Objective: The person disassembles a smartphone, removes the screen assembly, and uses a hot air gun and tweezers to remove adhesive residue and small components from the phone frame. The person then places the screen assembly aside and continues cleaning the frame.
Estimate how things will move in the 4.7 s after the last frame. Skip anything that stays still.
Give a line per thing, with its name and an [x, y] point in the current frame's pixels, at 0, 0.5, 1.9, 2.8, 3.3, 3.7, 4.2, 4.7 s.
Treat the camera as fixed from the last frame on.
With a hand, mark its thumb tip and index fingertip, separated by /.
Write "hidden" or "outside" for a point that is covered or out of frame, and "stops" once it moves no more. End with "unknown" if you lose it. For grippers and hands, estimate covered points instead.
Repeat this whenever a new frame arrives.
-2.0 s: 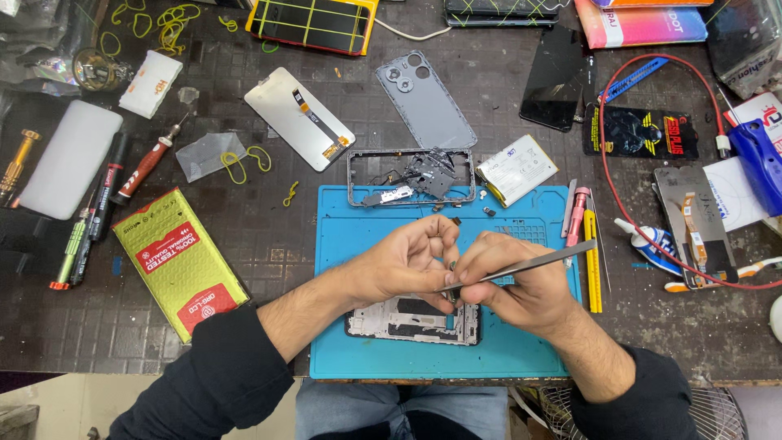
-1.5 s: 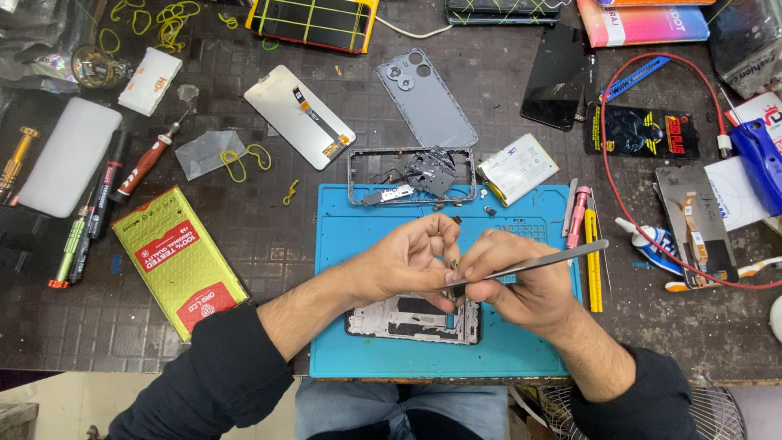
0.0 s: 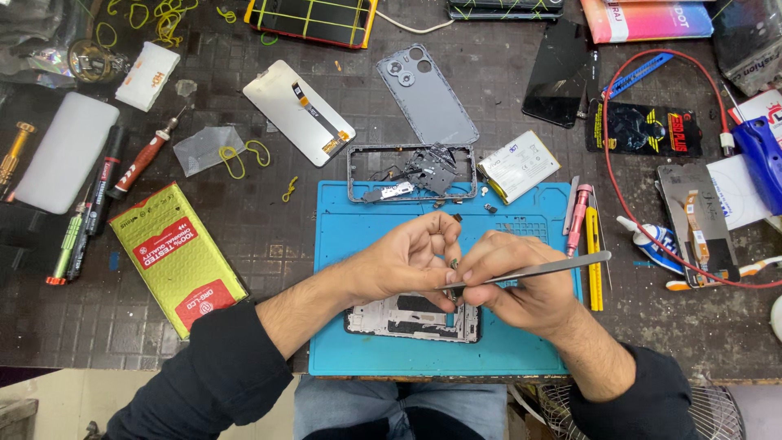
metal tweezers: [528, 271] [531, 269] [554, 238] [558, 240] [539, 251] [550, 250] [539, 248] [549, 257]
small green circuit board: [455, 281] [455, 281] [457, 299] [446, 287] [441, 286] [448, 291] [450, 293] [458, 296]
left hand: [452, 275]/[456, 244] [451, 274]/[457, 243] [447, 299]/[458, 269] [440, 283]/[456, 263] [439, 284]/[455, 265] [444, 286]/[456, 264] [444, 288]/[458, 266] [448, 289]/[464, 261]
right hand: [464, 299]/[476, 275] [466, 298]/[479, 273] [514, 270]/[509, 248] [523, 266]/[511, 251] [517, 276]/[497, 264] [513, 280]/[503, 255] [497, 278]/[491, 258] [499, 286]/[492, 268]

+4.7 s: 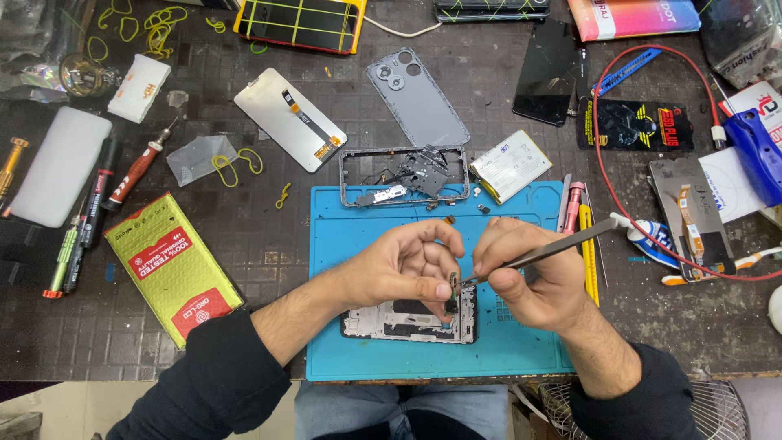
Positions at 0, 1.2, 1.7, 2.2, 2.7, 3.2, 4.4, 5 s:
metal tweezers: [540, 253] [535, 333] [585, 279] [536, 252] [535, 254] [526, 290] [479, 313] [579, 221]
small green circuit board: [453, 295] [445, 277] [444, 278] [443, 287] [445, 293] [447, 290] [444, 301] [450, 290]
left hand: [443, 288]/[459, 261] [434, 270]/[445, 259] [441, 272]/[456, 263] [437, 278]/[452, 271] [441, 284]/[456, 274] [442, 282]/[452, 271] [438, 284]/[460, 274] [444, 287]/[467, 280]
right hand: [491, 283]/[485, 266] [467, 323]/[469, 293] [524, 287]/[520, 256] [495, 272]/[487, 257] [489, 282]/[483, 263] [461, 299]/[466, 278] [444, 287]/[448, 276] [534, 233]/[523, 214]

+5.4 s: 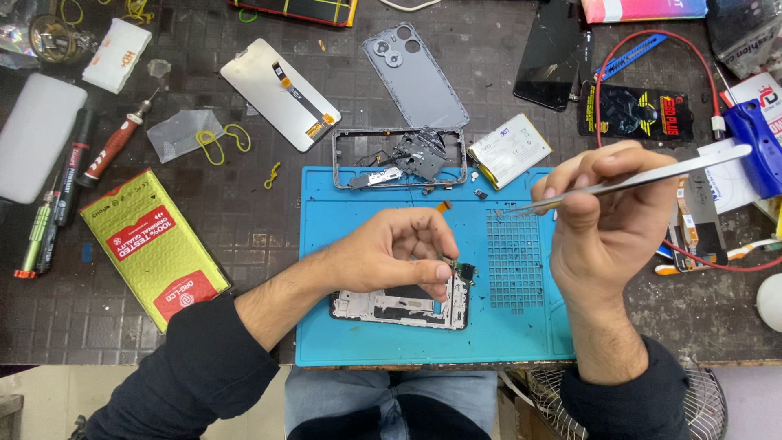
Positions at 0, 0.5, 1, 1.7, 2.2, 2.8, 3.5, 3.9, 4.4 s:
metal tweezers: [628, 182] [599, 267] [544, 311] [503, 315] [487, 337] [483, 347] [480, 350] stops
small green circuit board: [461, 270] hidden hidden hidden [428, 294] stops
left hand: [445, 272]/[451, 259] [444, 302]/[441, 288] [424, 307]/[415, 289] [417, 306]/[412, 285] [421, 308]/[399, 293] stops
right hand: [576, 205]/[602, 174] [553, 256]/[590, 243] [511, 302]/[536, 297] [475, 315]/[498, 305] [458, 321]/[481, 321] [452, 327]/[475, 336] [449, 328]/[471, 338] stops

